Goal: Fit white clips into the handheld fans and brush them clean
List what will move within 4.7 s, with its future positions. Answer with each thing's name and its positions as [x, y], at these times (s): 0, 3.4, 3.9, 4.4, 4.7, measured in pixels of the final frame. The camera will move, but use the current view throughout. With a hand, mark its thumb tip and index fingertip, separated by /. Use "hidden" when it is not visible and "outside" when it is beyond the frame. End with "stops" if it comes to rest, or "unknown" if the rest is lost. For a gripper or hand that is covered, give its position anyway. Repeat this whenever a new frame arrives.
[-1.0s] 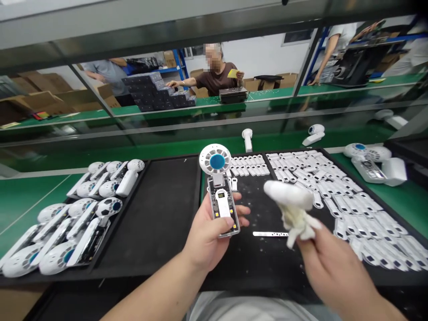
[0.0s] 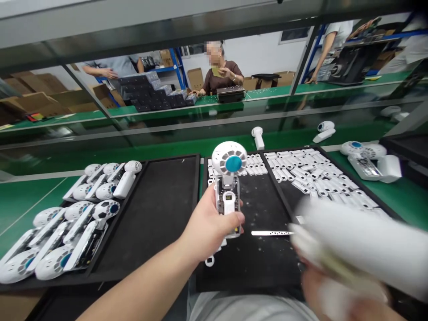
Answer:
white handheld fan: [229, 187] [239, 129] stops
soccer-ball patterned handheld fan: [95, 229] [141, 200] [298, 180] [265, 175] [257, 175]
white plastic clip: hidden hidden [325, 243] [263, 202] [253, 197]
left hand: [249, 215]/[234, 196] [137, 202]/[131, 203] [277, 224]/[262, 176] [262, 216]/[257, 175] [258, 207]/[255, 175]

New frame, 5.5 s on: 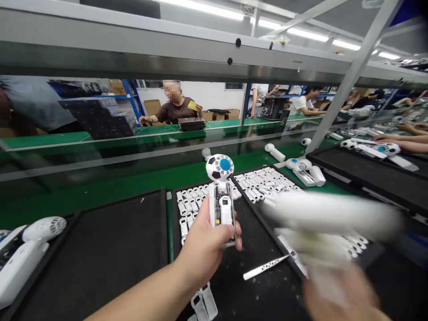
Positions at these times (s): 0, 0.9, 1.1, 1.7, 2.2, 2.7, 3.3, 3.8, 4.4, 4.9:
cloth-wrapped mallet with black handle: [328, 254] [280, 229] [276, 222] [272, 217] [281, 222] [281, 222] [281, 222] [281, 222] [309, 207] [252, 250]
soccer-ball patterned handheld fan: [221, 198] [216, 203] [221, 213] [194, 185] [208, 165] stops
white handheld fan: [28, 259] [28, 259] [28, 259] [28, 259] [43, 242] [148, 214] [254, 215] [252, 214] [216, 192] [219, 194]
white plastic clip: [226, 211] [223, 215] [224, 233] hidden hidden hidden hidden hidden hidden hidden
white plastic clip: hidden hidden hidden [211, 296] [223, 317] [235, 252] [263, 237] [254, 238] [220, 204] [222, 209]
left hand: [237, 229]/[228, 206] [237, 222]/[228, 210] [231, 209]/[231, 211] [187, 183]/[180, 172] [57, 262]/[19, 267] [145, 217]/[151, 210] [252, 222]/[247, 205] [263, 260]/[246, 209] [230, 221]/[227, 200] [220, 208]/[223, 202]
right hand: [287, 242]/[276, 248] [287, 242]/[285, 242] [285, 229]/[287, 234] [263, 236]/[258, 224] [233, 304]/[221, 306] [243, 254]/[239, 242] [265, 232]/[268, 228] [253, 235]/[253, 230] [304, 225]/[297, 235] [276, 262]/[269, 267]

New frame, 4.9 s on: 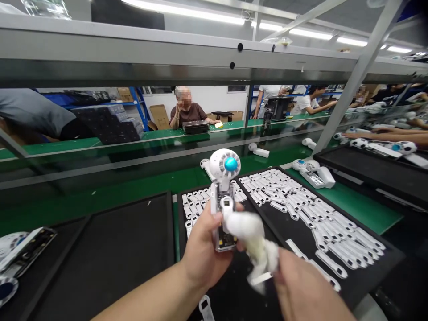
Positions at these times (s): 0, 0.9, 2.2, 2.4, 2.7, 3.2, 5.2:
cloth-wrapped mallet with black handle: [259, 254] [289, 224] stops
metal tweezers: [264, 277] [265, 280] [271, 267] [272, 268] [271, 271] [254, 277] [270, 282]
white handheld fan: [224, 198] [225, 203] [260, 237] [261, 240] [264, 243] [238, 223] [244, 162]
white plastic clip: [227, 212] [224, 219] [264, 247] [257, 242] [250, 237] [237, 229] hidden
left hand: [225, 212]/[229, 205] [226, 201]/[230, 212] [272, 270]/[262, 272] [269, 275]/[259, 277] [271, 277]/[263, 276] [254, 251]/[245, 228] [199, 235]/[194, 219]
right hand: [285, 268]/[278, 273] [275, 277]/[272, 288] [309, 285]/[305, 296] [304, 287]/[297, 294] [299, 291]/[295, 293] [267, 262]/[261, 259] [256, 256]/[248, 238]

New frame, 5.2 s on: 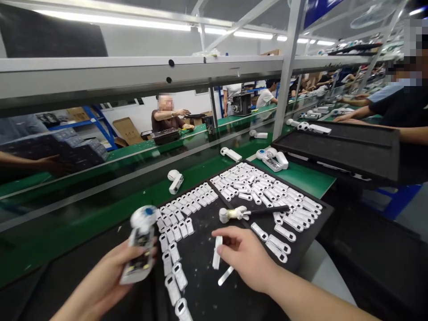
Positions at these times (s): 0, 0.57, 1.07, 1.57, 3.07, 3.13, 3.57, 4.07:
cloth-wrapped mallet with black handle: [249, 213] [249, 213] [247, 217] hidden [255, 228] stops
white handheld fan: [140, 244] [217, 214] [167, 213] [145, 216] [139, 201] stops
white plastic clip: [217, 252] [221, 235] [191, 222] [186, 224] hidden hidden hidden hidden
white plastic clip: hidden hidden hidden hidden [182, 281] [182, 281] [194, 296] [219, 277]
left hand: [165, 248]/[163, 234] [231, 252]/[208, 208] [196, 236]/[195, 212] [193, 241]/[190, 214] [60, 270]/[25, 276] unknown
right hand: [218, 251]/[214, 237] [218, 235]/[223, 227] [249, 217]/[250, 216] unknown

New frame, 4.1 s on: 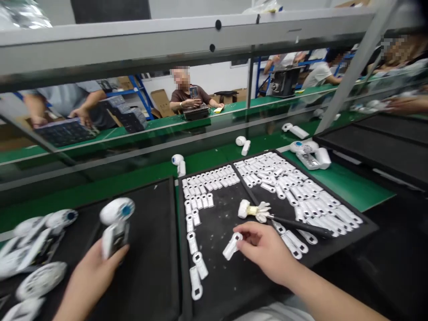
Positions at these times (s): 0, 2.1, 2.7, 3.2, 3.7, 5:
cloth-wrapped mallet with black handle: [271, 217] [231, 240] hidden hidden [255, 214] [255, 213]
white handheld fan: hidden [165, 199] [173, 181] [179, 162] stops
white handheld fan: [33, 294] [33, 294] [33, 294] [75, 265] [102, 247] [189, 214]
white plastic clip: [232, 246] [196, 216] hidden hidden hidden hidden
white plastic clip: hidden hidden [210, 201] [220, 215] [217, 232] [201, 229]
right hand: [236, 243]/[232, 235] [232, 248]/[238, 258] [232, 204]/[224, 196] [225, 214]/[221, 216] [221, 230]/[216, 225] [251, 215]/[252, 204]

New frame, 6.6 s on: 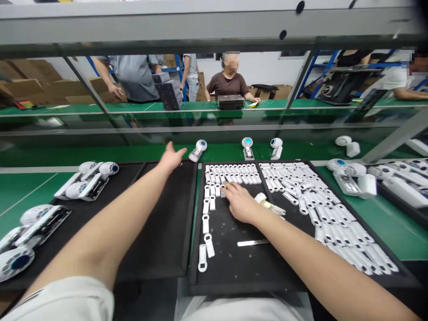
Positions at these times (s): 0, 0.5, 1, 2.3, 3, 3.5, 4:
cloth-wrapped mallet with black handle: [274, 209] [274, 209] [274, 209] [274, 209] [275, 235] [274, 227] hidden
white handheld fan: [15, 257] hidden hidden [230, 201] [210, 199] [210, 194] [215, 188]
white plastic clip: [223, 191] [235, 206] [243, 217] [236, 218] [215, 209] [215, 203] [222, 205]
right hand: [234, 204]/[223, 190] [243, 209]/[229, 204] [249, 220]/[245, 218] [247, 224]/[246, 207] [272, 225]/[270, 240] [268, 241]/[262, 249] unknown

